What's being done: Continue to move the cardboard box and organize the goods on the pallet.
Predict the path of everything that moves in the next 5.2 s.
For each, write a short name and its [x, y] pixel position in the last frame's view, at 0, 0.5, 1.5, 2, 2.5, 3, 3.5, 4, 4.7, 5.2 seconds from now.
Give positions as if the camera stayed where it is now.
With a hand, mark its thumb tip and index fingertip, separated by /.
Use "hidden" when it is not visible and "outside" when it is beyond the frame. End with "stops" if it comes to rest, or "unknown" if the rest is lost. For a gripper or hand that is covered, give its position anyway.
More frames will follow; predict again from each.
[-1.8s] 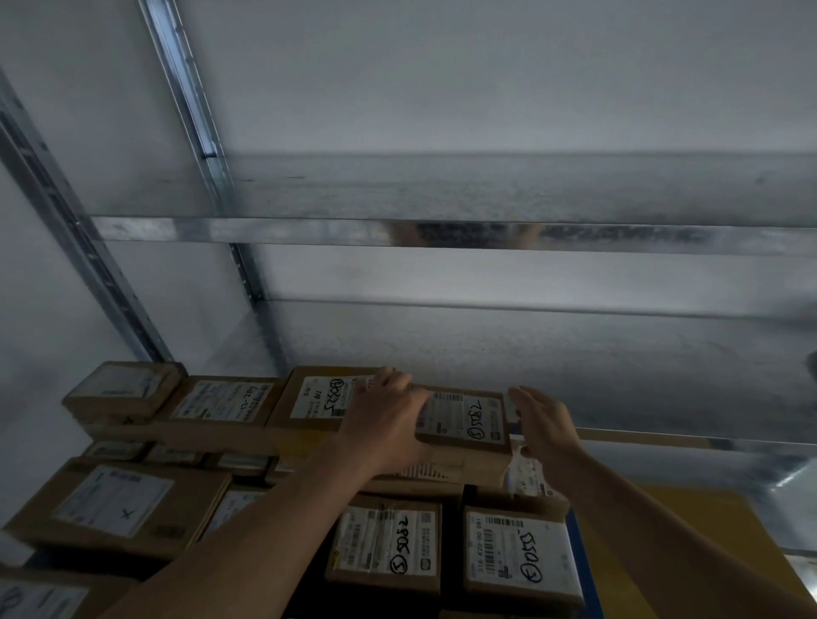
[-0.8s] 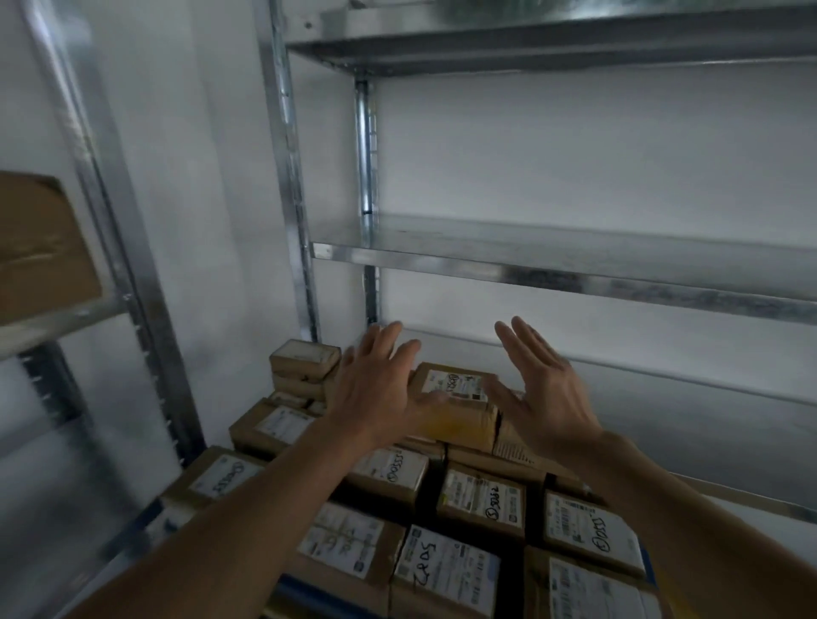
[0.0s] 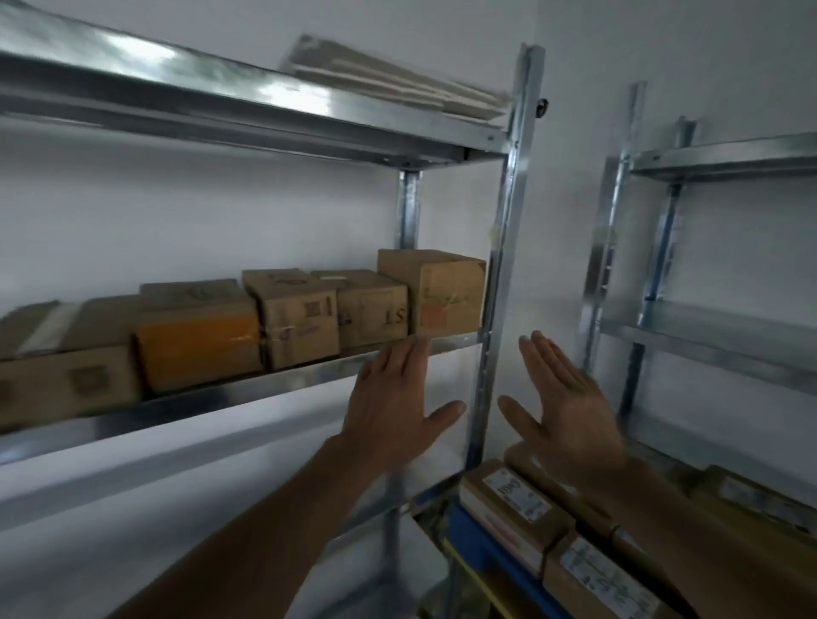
small taped cardboard box with smiley print: hidden outside outside outside outside outside outside [143, 447] [370, 494] [456, 501]
left hand: [463, 397]/[428, 332] [205, 440]/[149, 352] outside outside outside outside outside [26, 555]/outside [266, 531]/[305, 462] [401, 525]/[404, 427]
right hand: [502, 389]/[521, 338] [259, 425]/[301, 345] outside outside outside outside outside [116, 469]/[155, 441] [421, 450]/[375, 501] [517, 511]/[473, 520]

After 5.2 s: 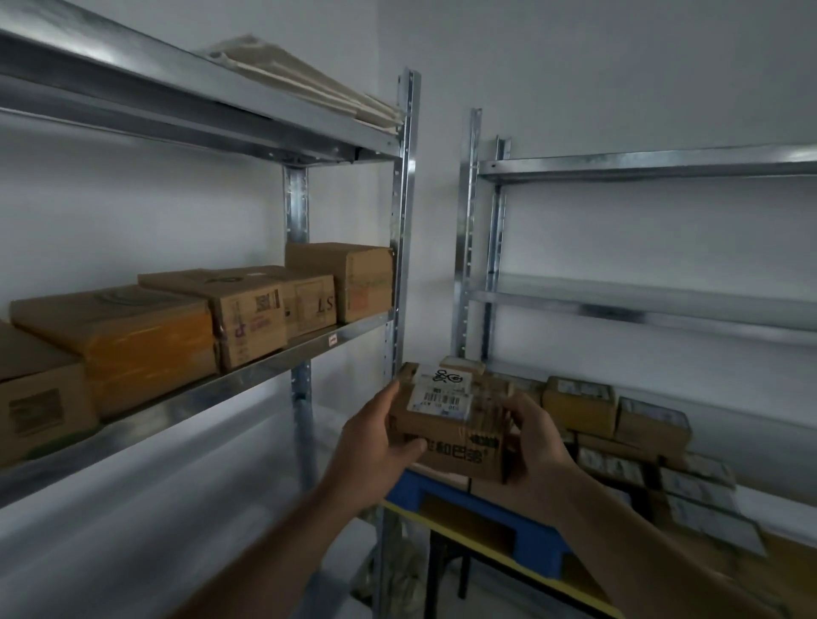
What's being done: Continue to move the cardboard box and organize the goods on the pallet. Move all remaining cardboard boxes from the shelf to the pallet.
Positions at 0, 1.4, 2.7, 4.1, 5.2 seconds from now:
small taped cardboard box with smiley print: [451, 419] [464, 371] [451, 391] [451, 365] hidden
left hand: [426, 443]/[402, 377] [456, 373]/[450, 358] [444, 392]/[439, 379] [430, 360]/[413, 337] [139, 451]/[70, 388]
right hand: [502, 402]/[479, 416] [487, 373]/[481, 372] [467, 387]/[461, 382] [448, 351]/[450, 336] [180, 413]/[199, 350]

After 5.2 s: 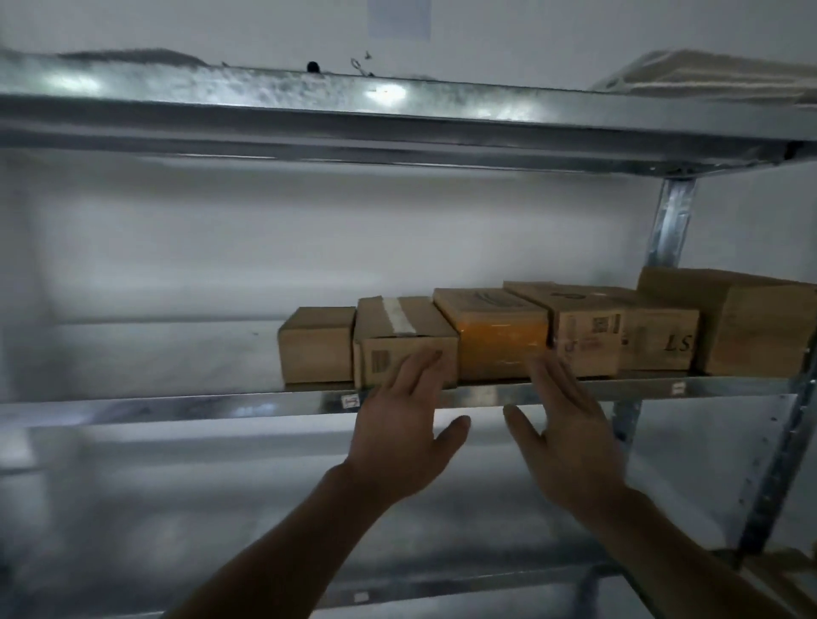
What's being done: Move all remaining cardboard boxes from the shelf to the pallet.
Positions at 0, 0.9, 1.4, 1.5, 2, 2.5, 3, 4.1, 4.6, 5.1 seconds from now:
small plain cardboard box labelled 2954: [318, 345] [318, 345] [305, 337] [296, 339] [274, 349] [262, 312] [245, 330] [284, 364] [469, 470] outside
left hand: [473, 413]/[449, 353] [305, 356]/[290, 311] [290, 332]/[292, 332] [280, 327]/[278, 334] [248, 316]/[245, 316] [228, 324]/[235, 295] [201, 324]/[213, 328] [260, 404]/[214, 338] [427, 506]/[414, 420] outside/[782, 559]
right hand: [504, 399]/[531, 353] [338, 330]/[352, 294] [301, 319]/[321, 309] [291, 316]/[309, 310] [276, 314]/[306, 300] [281, 332]/[290, 293] [261, 278]/[267, 303] [351, 352]/[342, 351] [536, 466]/[504, 470] outside

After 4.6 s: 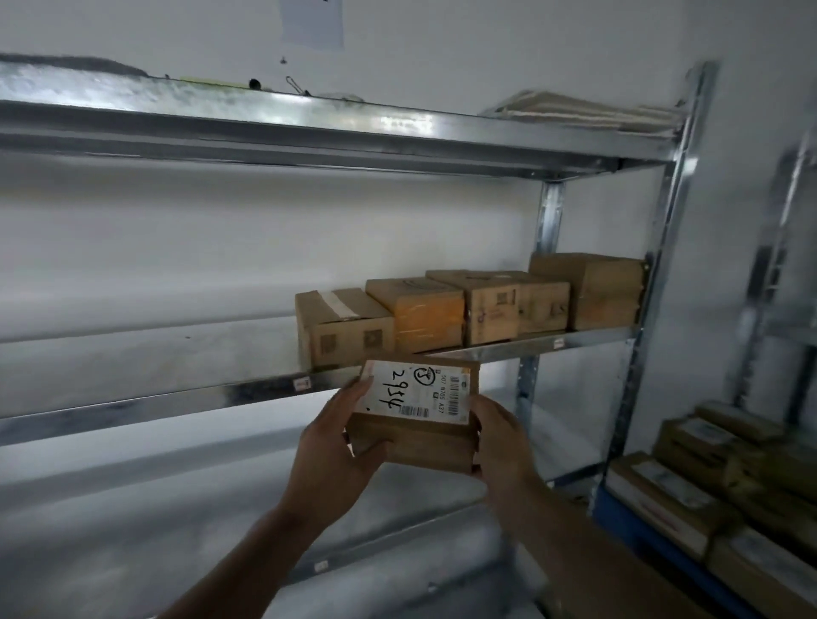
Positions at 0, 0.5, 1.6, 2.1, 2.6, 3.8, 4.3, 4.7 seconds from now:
small plain cardboard box labelled 2954: [416, 411] [656, 463] [788, 480] [806, 486] [801, 494] stops
left hand: [386, 444]/[371, 378] [625, 494]/[616, 433] [732, 459]/[762, 439] [760, 459]/[785, 445] [764, 470]/[781, 453] [720, 431]/[705, 393] [651, 399]/[625, 351] [588, 381]/[562, 331]
right hand: [464, 398]/[442, 404] [711, 466]/[710, 437] [813, 501]/outside outside outside [744, 427]/[780, 420] [679, 389]/[692, 369] [606, 370]/[613, 344]

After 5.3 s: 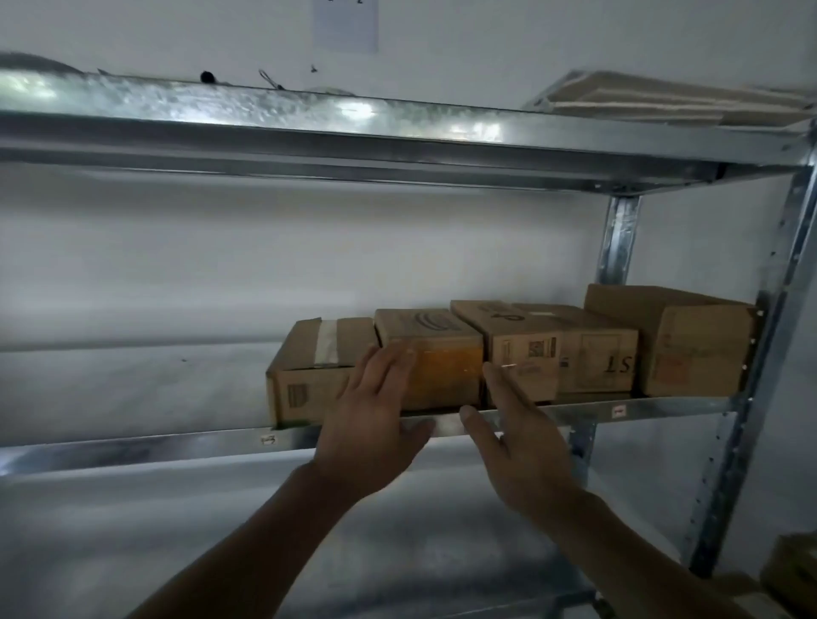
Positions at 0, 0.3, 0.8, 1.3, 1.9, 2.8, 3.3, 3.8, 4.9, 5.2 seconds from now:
long cardboard box with tape strip and QR code: [319, 368] [319, 368] [306, 369] [273, 376] [286, 404] [797, 567] outside outside hidden hidden
left hand: [435, 422]/[408, 353] [341, 389]/[322, 342] [280, 370]/[269, 348] [227, 378]/[233, 376] [248, 442]/[234, 420] [586, 460]/[666, 513] [794, 444]/outside outside outside outside
right hand: [462, 403]/[480, 354] [369, 386]/[390, 357] [337, 379]/[363, 348] [320, 379]/[318, 412] [355, 519]/[365, 444] outside outside outside unknown

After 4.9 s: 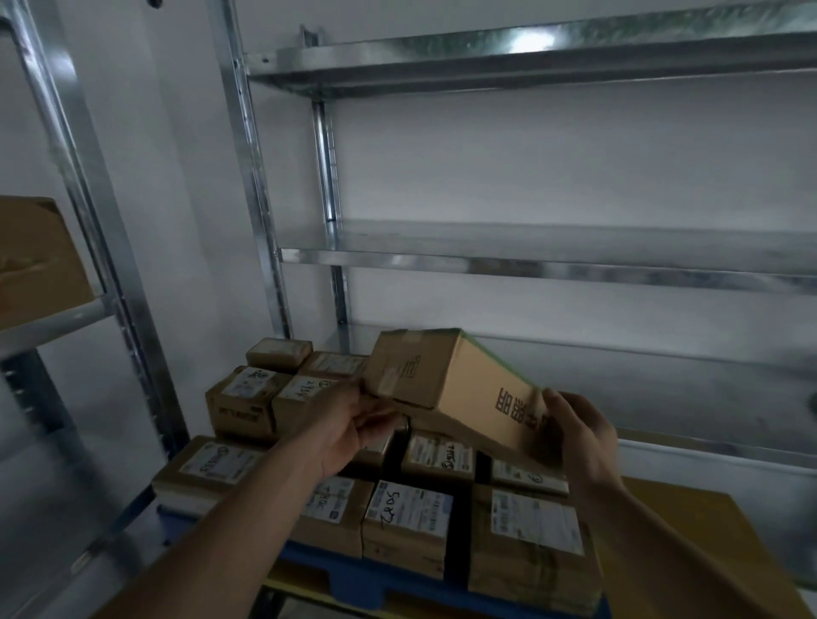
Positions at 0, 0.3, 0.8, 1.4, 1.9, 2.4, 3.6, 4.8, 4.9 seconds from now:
long cardboard box with tape strip and QR code: [462, 396] [470, 434] [455, 444] [429, 434] [421, 427] [423, 425] [394, 412] hidden hidden
left hand: [372, 389]/[387, 385] [393, 386]/[411, 399] [402, 397]/[408, 417] [383, 395]/[385, 401] [379, 399]/[379, 390] [384, 404]/[384, 395] [371, 381]/[354, 355] unknown
right hand: [545, 394]/[535, 397] [546, 418]/[542, 432] [530, 452]/[540, 430] [489, 440]/[497, 420] [472, 427]/[479, 413] [467, 427]/[472, 413] [406, 382]/[429, 350] outside unknown

